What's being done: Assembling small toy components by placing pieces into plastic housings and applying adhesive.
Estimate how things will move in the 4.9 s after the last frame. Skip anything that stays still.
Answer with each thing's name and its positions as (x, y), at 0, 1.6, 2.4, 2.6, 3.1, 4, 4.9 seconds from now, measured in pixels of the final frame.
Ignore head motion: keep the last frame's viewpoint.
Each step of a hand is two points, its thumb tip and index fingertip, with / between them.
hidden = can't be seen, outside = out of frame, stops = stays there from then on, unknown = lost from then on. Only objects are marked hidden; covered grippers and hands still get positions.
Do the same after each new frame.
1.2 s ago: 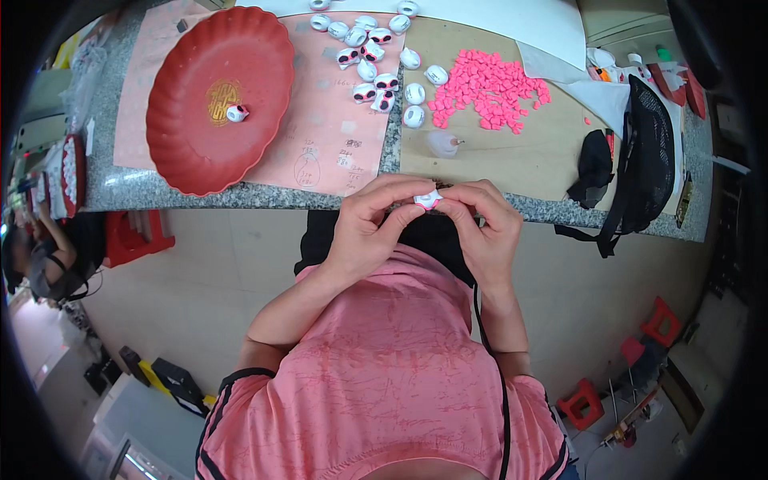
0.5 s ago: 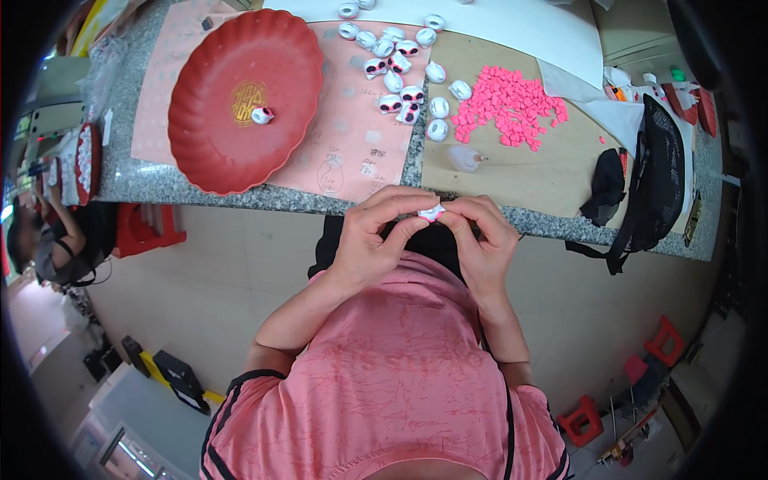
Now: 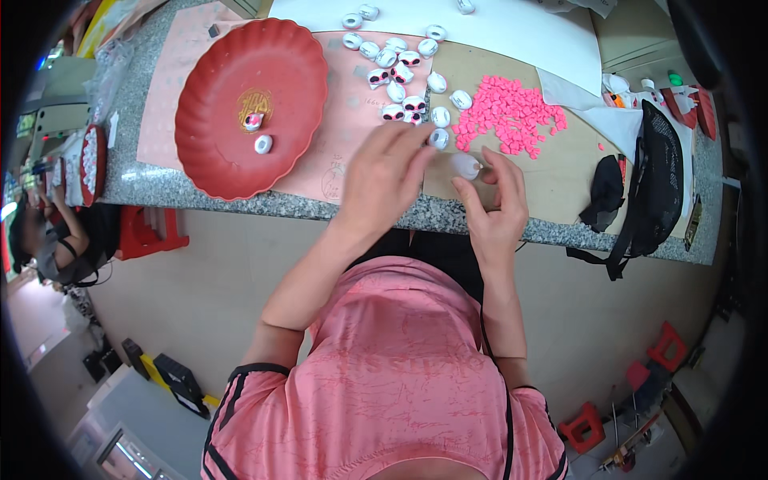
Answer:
translucent glue bottle: (466, 166) (506, 221) (507, 223) (508, 222) (462, 164) (455, 162) (455, 162)
white toy head: (439, 139) (430, 175) (431, 178) (432, 178) (415, 188) (433, 193) (445, 209)
small pink plastic piece: hidden hidden hidden hidden hidden (501, 170) (451, 221)
left hand: (424, 157)/(430, 134) (429, 186)/(431, 159) (429, 189)/(434, 163) (430, 189)/(435, 165) (413, 203)/(416, 176) (429, 208)/(433, 183) (435, 222)/(446, 205)
right hand: (468, 180)/(488, 159) (489, 220)/(502, 199) (489, 222)/(502, 201) (491, 223)/(505, 200) (457, 178)/(472, 154) (500, 177)/(505, 169) (455, 220)/(459, 201)

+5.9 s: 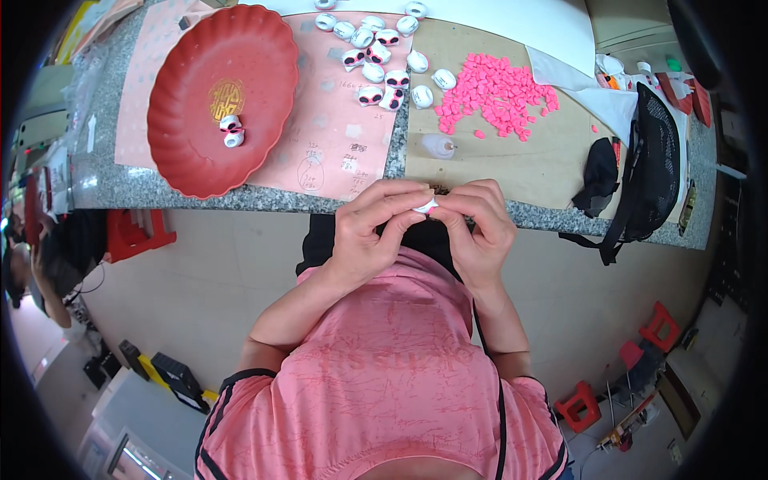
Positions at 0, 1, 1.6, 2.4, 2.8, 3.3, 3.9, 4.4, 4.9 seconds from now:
translucent glue bottle: (437, 145) (437, 145) (497, 208) (486, 214) (481, 216) (452, 149) (436, 149) stops
white toy head: (425, 205) (250, 111) stops
white toy head: (370, 95) (370, 95) (391, 162) (400, 167) (400, 168) (393, 173) (401, 183) (425, 198) (427, 203)
small pink plastic piece: hidden hidden hidden hidden hidden hidden (477, 134) (433, 204) (437, 208)
left hand: (419, 213)/(429, 195) (310, 136)/(310, 111) (378, 165)/(392, 140) (391, 175)/(402, 148) (391, 174)/(401, 150) (380, 180)/(391, 155) (394, 191)/(400, 166) (420, 210)/(425, 182) (425, 216)/(429, 193)
right hand: (436, 207)/(445, 200) (445, 167)/(463, 142) (483, 210)/(495, 183) (470, 220)/(484, 192) (465, 221)/(479, 193) (444, 161)/(461, 137) (490, 143)/(493, 132) (446, 203)/(453, 189) (444, 202)/(451, 200)

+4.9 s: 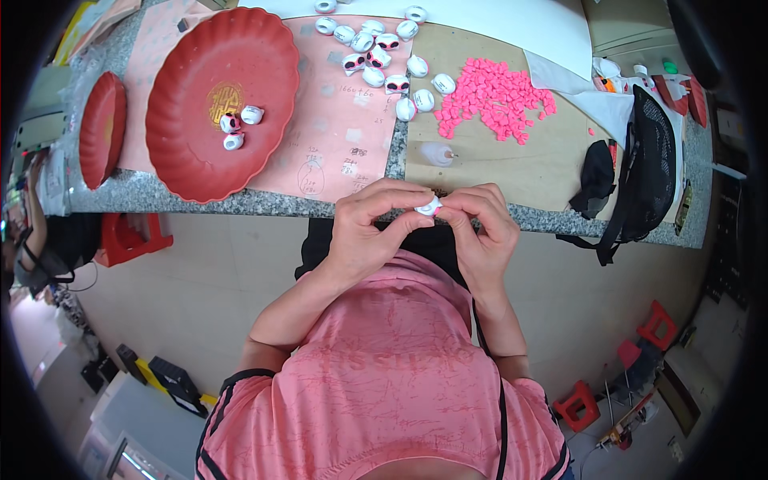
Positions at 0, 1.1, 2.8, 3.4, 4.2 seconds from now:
translucent glue bottle: (437, 154) (437, 154) hidden (462, 160) (441, 150)
white toy head: (427, 206) (235, 112) (253, 139) stops
white toy head: (406, 108) (406, 108) (405, 160) (391, 171) (411, 185)
left hand: (425, 219)/(430, 197) (295, 122)/(288, 102) (409, 175)/(408, 138) (393, 189)/(396, 156) (411, 200)/(415, 169)
right hand: (444, 205)/(451, 203) (437, 170)/(456, 145) unknown

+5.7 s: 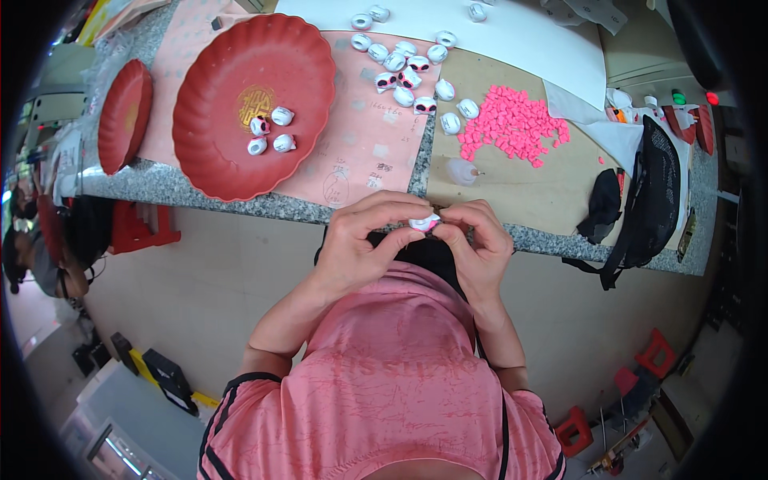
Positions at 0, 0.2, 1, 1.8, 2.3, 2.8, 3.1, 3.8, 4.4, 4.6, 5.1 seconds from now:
translucent glue bottle: (462, 170) (462, 170) (510, 225) hidden hidden (493, 225) (477, 194) (455, 173) stops
white toy head: (424, 222) (319, 152) (304, 116) stops
white toy head: (425, 106) (425, 106) (412, 164) (417, 185) (413, 180) (416, 180) (372, 181) (164, 133) (285, 141) (314, 169) (381, 194)
small pink plastic piece: (432, 224) (330, 149) hidden hidden hidden hidden hidden hidden hidden hidden hidden
left hand: (411, 223)/(420, 204) (326, 168)/(317, 144) (407, 170)/(415, 145) (410, 194)/(420, 167) (405, 192)/(415, 164) (409, 193)/(417, 167) (375, 196)/(379, 165) (170, 140)/(158, 115) (280, 153)/(273, 110) (312, 182)/(309, 138) (378, 206)/(381, 171)
right hand: (442, 227)/(453, 215) (463, 214)/(481, 198) (498, 229)/(509, 203) unknown

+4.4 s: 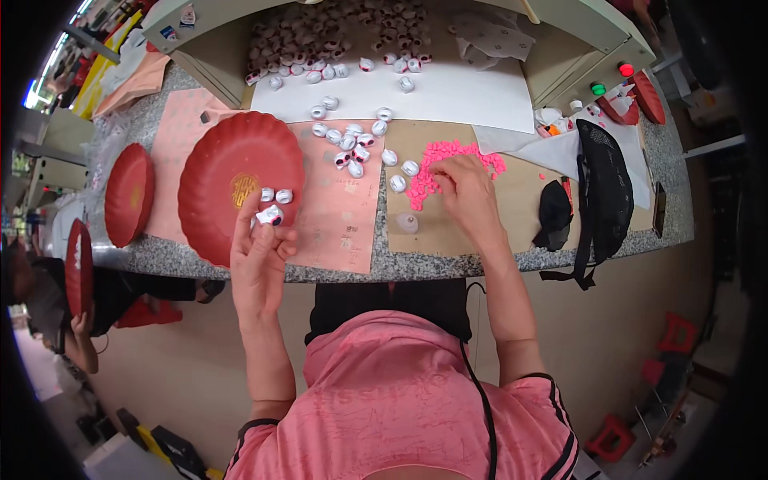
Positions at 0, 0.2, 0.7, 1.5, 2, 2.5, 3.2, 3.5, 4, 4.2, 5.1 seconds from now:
translucent glue bottle: (407, 222) (407, 222) (407, 222) (407, 222) (407, 222) (407, 222) (407, 222) (407, 222) (407, 222) (403, 226) (451, 259)
white toy head: (270, 216) (295, 236) (349, 249) (402, 266) (400, 269) (408, 277) (381, 276) (283, 235) (228, 207) (224, 232) (224, 232)
white toy head: (397, 182) (397, 182) (397, 182) (397, 182) (397, 182) (397, 182) (397, 182) (397, 182) (397, 182) (397, 182) (378, 225)
small pink plastic piece: hidden hidden (422, 208) (414, 262) (407, 269) (414, 282) hidden hidden hidden hidden hidden
left hand: (267, 225)/(259, 193) (295, 246)/(288, 213) (348, 259)/(348, 232) (399, 277)/(399, 254) (401, 282)/(402, 257) (405, 286)/(410, 269) (389, 286)/(389, 265) (295, 240)/(286, 224) (235, 207)/(223, 195) (261, 198)/(252, 179) (371, 234)/(376, 214)
right hand: (444, 179)/(441, 170) (441, 186)/(438, 175) (436, 209)/(433, 200) (423, 267)/(424, 256) (422, 276)/(421, 262) (417, 278)/(423, 272) (402, 284)/(399, 272) (440, 263)/(440, 250) (405, 245)/(420, 211) (403, 241)/(414, 213) (440, 267)/(451, 236)

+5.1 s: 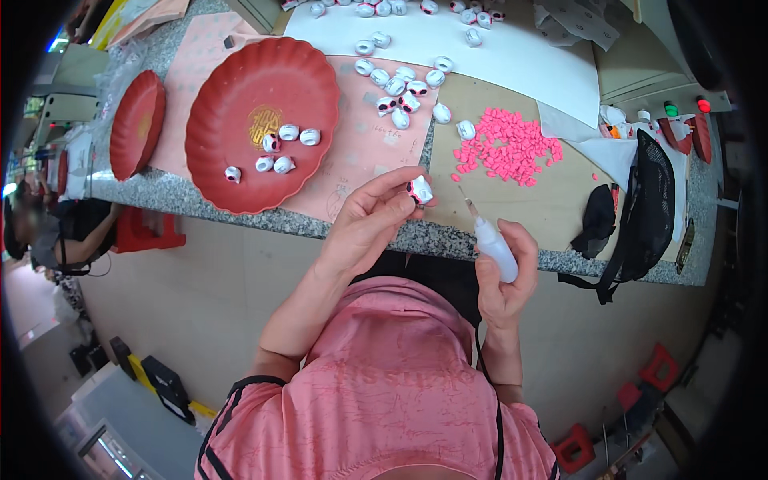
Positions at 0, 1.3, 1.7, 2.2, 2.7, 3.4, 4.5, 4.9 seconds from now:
translucent glue bottle: (494, 248) (485, 249) (490, 251) (489, 247) (463, 203) (446, 194) stops
white toy head: (420, 190) (418, 203) (418, 204) (415, 202) (397, 209) (413, 225) (444, 245) (448, 248)
small pink plastic piece: (456, 178) (456, 178) (456, 178) (456, 178) (456, 178) (464, 172) (451, 249) (454, 254)
left hand: (410, 199)/(420, 176) (419, 214)/(421, 188) (416, 214)/(418, 189) (415, 214)/(416, 189) (398, 221)/(401, 197) (408, 234)/(413, 212) (435, 255)/(445, 236) (438, 256)/(450, 240)
right hand: (480, 254)/(499, 220) (469, 252)/(485, 228) (476, 250)/(489, 227) (475, 249)/(488, 227) (461, 212)/(474, 190) (474, 187)/(473, 178) (458, 250)/(466, 241) (458, 252)/(468, 245)

